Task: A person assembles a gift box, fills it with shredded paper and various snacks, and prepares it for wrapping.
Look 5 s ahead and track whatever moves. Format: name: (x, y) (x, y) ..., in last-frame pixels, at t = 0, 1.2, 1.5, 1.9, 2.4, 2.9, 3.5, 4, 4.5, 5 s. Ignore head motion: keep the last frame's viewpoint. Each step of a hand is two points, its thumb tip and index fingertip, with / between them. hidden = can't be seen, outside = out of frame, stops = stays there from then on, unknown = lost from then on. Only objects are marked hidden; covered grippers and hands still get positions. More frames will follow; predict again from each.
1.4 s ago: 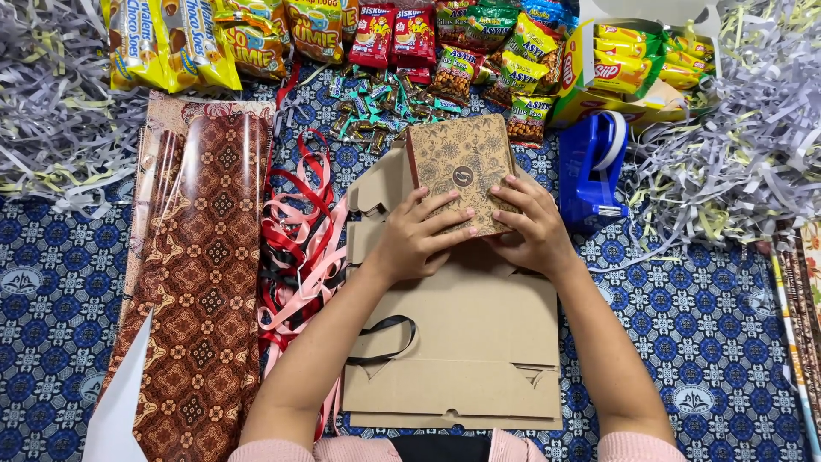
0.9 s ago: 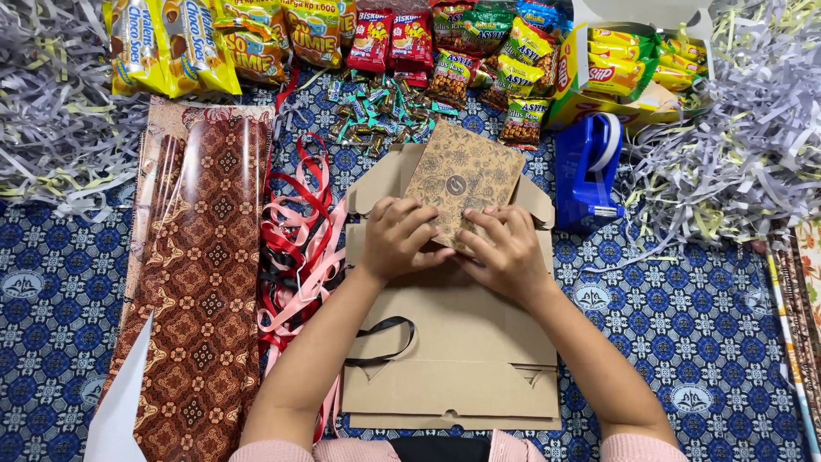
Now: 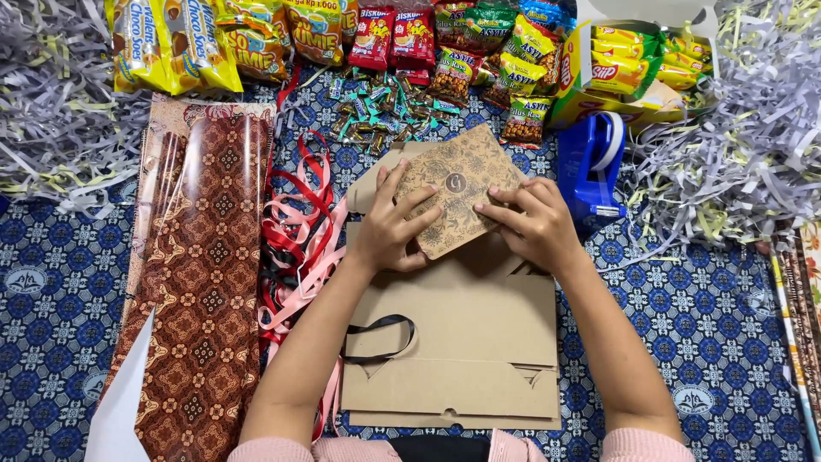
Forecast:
floral-patterned brown gift box: (455, 190) (465, 183) stops
left hand: (438, 259)/(441, 211) (413, 213)/(430, 179) (438, 240)/(439, 204) (442, 222)/(455, 211) (442, 229)/(455, 212) (454, 222)/(461, 192) (453, 223)/(450, 196) (474, 184)/(466, 142) (480, 221)/(476, 156) (464, 228)/(471, 161)
right hand: (481, 221)/(480, 208) (506, 202)/(505, 167) (489, 236)/(481, 199) (484, 221)/(479, 218) (484, 222)/(476, 220) (479, 220)/(477, 210) (497, 206)/(483, 202) (483, 174)/(487, 133) (475, 197)/(477, 155) (461, 227)/(471, 170)

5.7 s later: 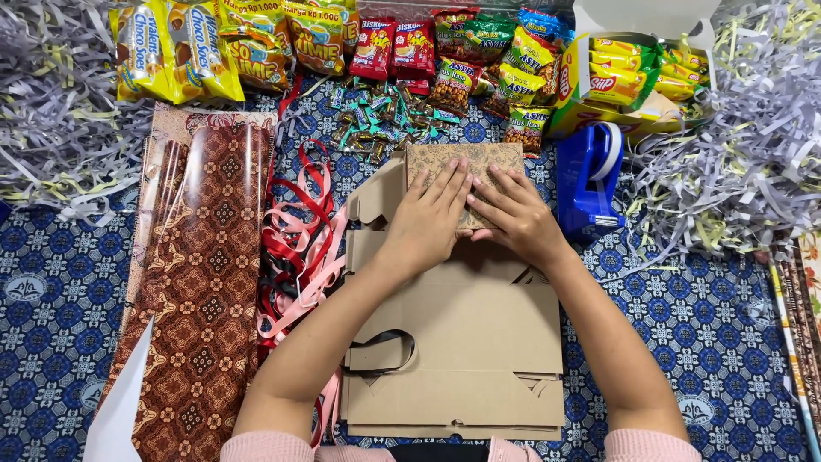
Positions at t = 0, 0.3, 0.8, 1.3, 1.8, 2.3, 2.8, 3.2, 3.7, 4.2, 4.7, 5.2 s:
floral-patterned brown gift box: (466, 186) (465, 187) (465, 187) (466, 178) (459, 117) stops
brown batik wrapping paper sheet with white back: (196, 295) (196, 295) (196, 295) (196, 295) (196, 295) (196, 295) (193, 305) (198, 281) (311, 334) (380, 286) (471, 242) (455, 223)
left hand: (472, 232)/(470, 177) (459, 219)/(474, 186) (477, 239)/(473, 195) (459, 205)/(416, 148) (449, 135)/(413, 87) (254, 201)/(223, 175) (156, 244)/(125, 231) (168, 222)/(129, 219) (388, 290)/(395, 244) (435, 313)/(448, 252) (431, 289)/(441, 240) (353, 229)/(352, 204)
right hand: (468, 241)/(466, 200) (474, 236)/(472, 207) (489, 239)/(480, 208) (499, 207)/(505, 172) (489, 138)/(495, 106) (557, 179)/(547, 150) (526, 219)/(521, 202) (511, 233)/(502, 218) (414, 323)/(398, 298) (458, 262)/(451, 249) (522, 234)/(520, 216) (575, 197)/(578, 176)

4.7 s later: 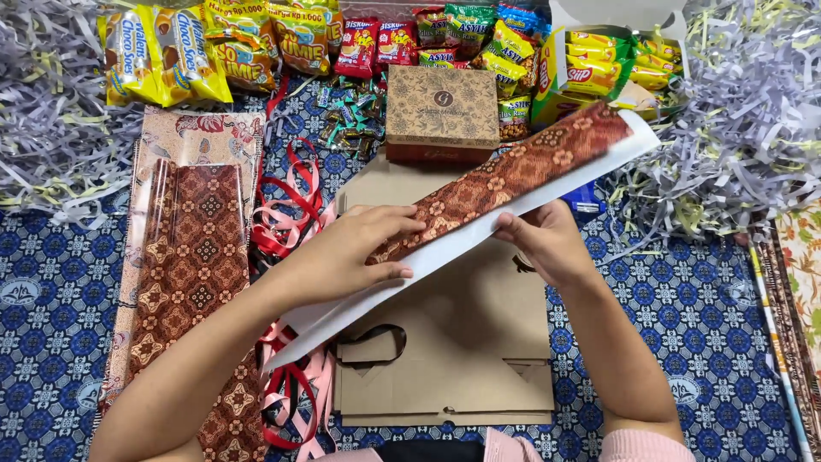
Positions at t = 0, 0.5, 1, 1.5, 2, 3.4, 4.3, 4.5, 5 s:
floral-patterned brown gift box: (443, 112) (443, 112) (443, 112) (443, 112) (468, 82) (451, 214) stops
brown batik wrapping paper sheet with white back: (449, 225) (436, 209) (417, 235) (371, 252) (356, 258) (443, 245) (441, 236) stops
left hand: (413, 272)/(421, 225) (339, 220)/(338, 197) (307, 238)/(316, 240) (249, 248)/(266, 270) (231, 260)/(252, 270) (347, 234)/(332, 221) (388, 236)/(370, 197) (363, 223)/(368, 199) (445, 273)/(450, 221)
right hand: (503, 221)/(501, 204) (554, 183)/(556, 164) (527, 195)/(535, 170) (512, 140)/(511, 130) (483, 119)/(508, 123) (503, 225)/(512, 210) (499, 237)/(489, 211) (492, 240)/(480, 218) (461, 268)/(449, 239)

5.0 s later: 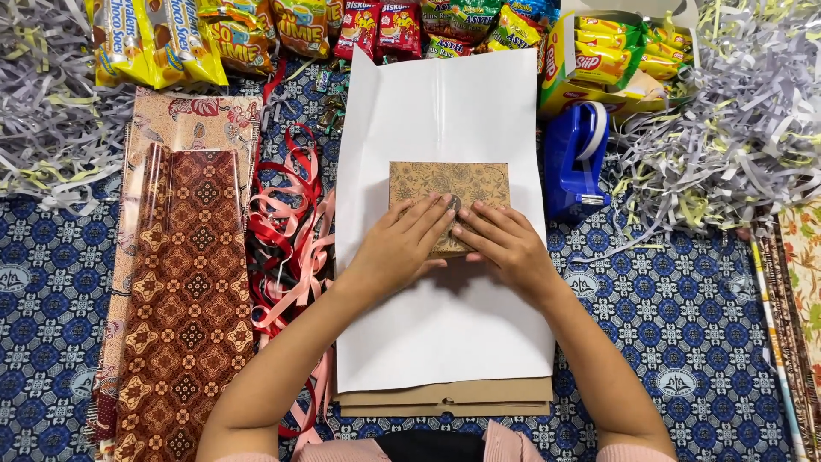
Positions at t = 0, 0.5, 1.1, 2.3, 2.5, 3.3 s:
floral-patterned brown gift box: (450, 209) (450, 209) (448, 206) (450, 205) (450, 206) (441, 223)
brown batik wrapping paper sheet with white back: (443, 226) (443, 226) (443, 227) (443, 217) (444, 221) (436, 178)
left hand: (447, 264)/(453, 211) (443, 250)/(458, 215) (448, 248)/(459, 215) (414, 258)/(430, 191) (419, 257)/(433, 187) (400, 275)/(422, 234)
right hand: (464, 259)/(452, 229) (428, 377)/(421, 333) (447, 374)/(440, 362) (454, 322)/(467, 331) (453, 332)/(467, 341) (446, 281)/(464, 282)

